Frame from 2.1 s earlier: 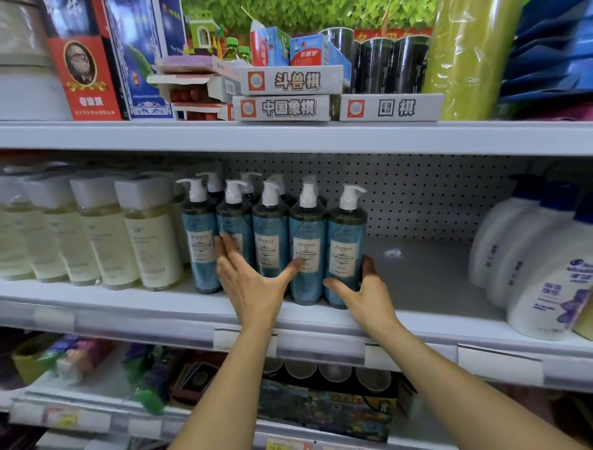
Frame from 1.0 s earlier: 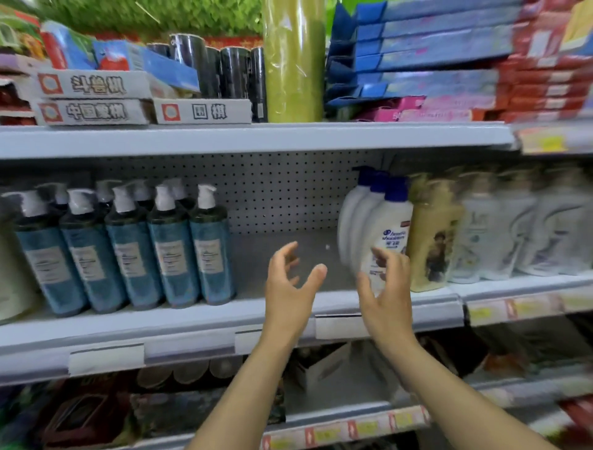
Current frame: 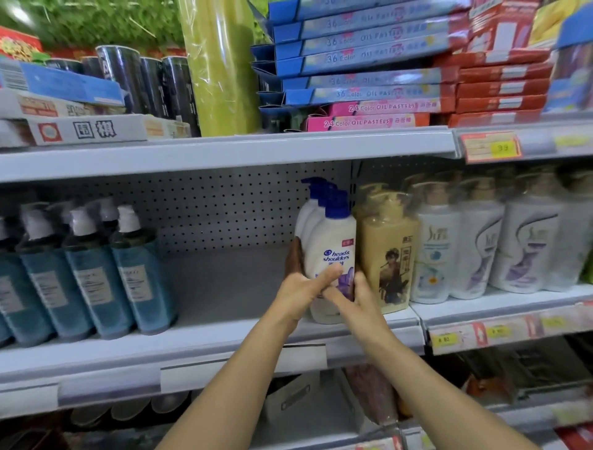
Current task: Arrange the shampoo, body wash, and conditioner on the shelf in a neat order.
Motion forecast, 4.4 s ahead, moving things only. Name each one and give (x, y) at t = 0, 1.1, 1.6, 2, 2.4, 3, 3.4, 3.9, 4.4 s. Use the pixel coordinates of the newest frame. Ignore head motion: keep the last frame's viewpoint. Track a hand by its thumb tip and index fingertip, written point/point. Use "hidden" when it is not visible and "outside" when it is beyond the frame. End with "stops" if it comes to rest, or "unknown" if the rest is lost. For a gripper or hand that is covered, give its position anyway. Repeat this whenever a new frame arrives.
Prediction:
white Head & Shoulders bottles with blue pumps: (330, 257) (316, 259) (269, 266) (237, 267) stops
gold pump bottles with a cartoon figure: (389, 257) (389, 257) (389, 257) (389, 257) (389, 257) (389, 257) (389, 257) (385, 256) (375, 259)
left hand: (350, 271)/(306, 239) (301, 227)/(311, 217) (245, 229)/(286, 237) (206, 235)/(255, 246) (202, 238)/(253, 246) (189, 235)/(214, 250) (307, 256)/(289, 235) (400, 263)/(362, 231) (377, 263)/(352, 226)
right hand: (322, 289)/(331, 276) (341, 228)/(320, 239) (289, 239)/(266, 255) (263, 232)/(234, 248) (264, 232)/(235, 250) (270, 236)/(255, 259) (352, 251)/(353, 234) (404, 252)/(421, 225) (398, 242)/(395, 237)

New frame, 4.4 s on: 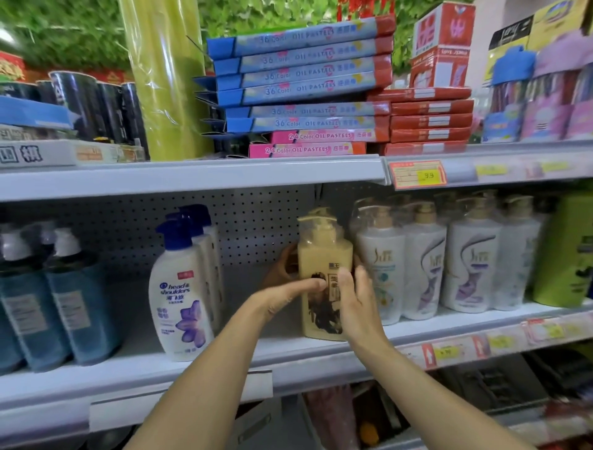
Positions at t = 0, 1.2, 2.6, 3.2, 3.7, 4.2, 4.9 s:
gold pump bottles with a cartoon figure: (325, 281) (319, 280) (269, 289) (240, 291) (237, 293) stops
left hand: (326, 285)/(305, 249) (338, 279)/(314, 260) (185, 278)/(124, 266) (198, 301)/(190, 308) (194, 280)/(140, 274) (299, 283)/(255, 254) (395, 288)/(343, 255)
right hand: (342, 265)/(343, 260) (353, 240)/(335, 251) (273, 265)/(275, 275) (238, 269)/(247, 268) (241, 268)/(249, 265) (324, 274)/(323, 261) (427, 269)/(443, 262)

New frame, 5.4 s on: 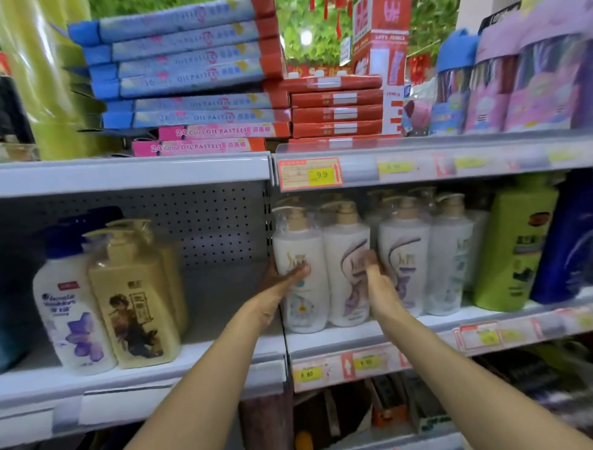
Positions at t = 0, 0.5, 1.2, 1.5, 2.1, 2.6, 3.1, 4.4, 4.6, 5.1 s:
bunch of slim white Slek pump bottles: (325, 271) (325, 270) (278, 275) (268, 275) (256, 277) (254, 276) stops
bunch of white Slek pump bottles with gold pumps: (426, 260) (426, 260) (426, 260) (426, 260) (426, 260) (426, 260) (426, 260) (394, 264) (376, 267) (346, 265)
left hand: (313, 270)/(303, 257) (320, 271)/(309, 257) (268, 267)/(251, 259) (263, 286)/(248, 272) (253, 286)/(234, 273) (254, 286)/(235, 270) (285, 284)/(251, 260) (409, 271)/(386, 245) (388, 272)/(369, 249) (346, 265)/(313, 238)
right hand: (369, 248)/(365, 257) (371, 244)/(366, 244) (324, 244)/(311, 262) (317, 251)/(306, 264) (300, 251)/(286, 264) (298, 241)/(287, 264) (315, 273)/(321, 250) (460, 222)/(431, 238) (445, 224)/(413, 245) (408, 226)/(373, 250)

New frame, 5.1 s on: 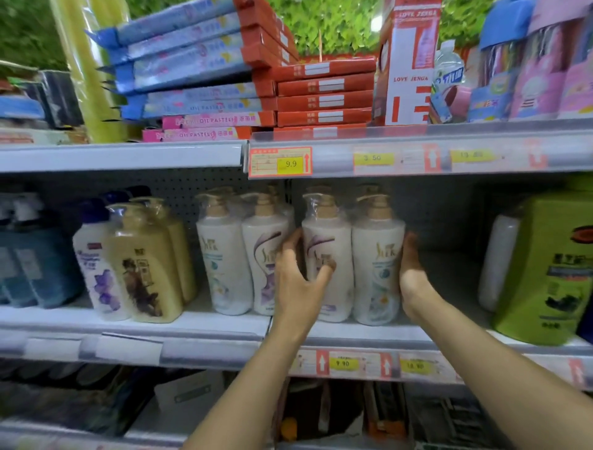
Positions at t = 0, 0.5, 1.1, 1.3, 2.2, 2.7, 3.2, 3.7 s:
bunch of slim white Slek pump bottles: (246, 260) (248, 261) (249, 261) (248, 261) (243, 269) (243, 269) (240, 271) (246, 267)
bunch of white Slek pump bottles with gold pumps: (353, 264) (347, 265) (339, 266) (338, 264) (337, 273) (336, 273) (335, 273) (341, 271)
left hand: (330, 262)/(301, 231) (237, 251)/(224, 243) (241, 250)/(227, 246) (240, 252)/(220, 245) (231, 267)/(230, 251) (227, 270)/(228, 252) (228, 270)/(228, 256) (253, 285)/(212, 262)
right hand: (412, 229)/(378, 252) (402, 234)/(373, 249) (381, 236)/(378, 253) (339, 255)/(371, 247) (342, 272)/(364, 254) (341, 269)/(364, 249) (338, 271)/(364, 251) (340, 278)/(372, 263)

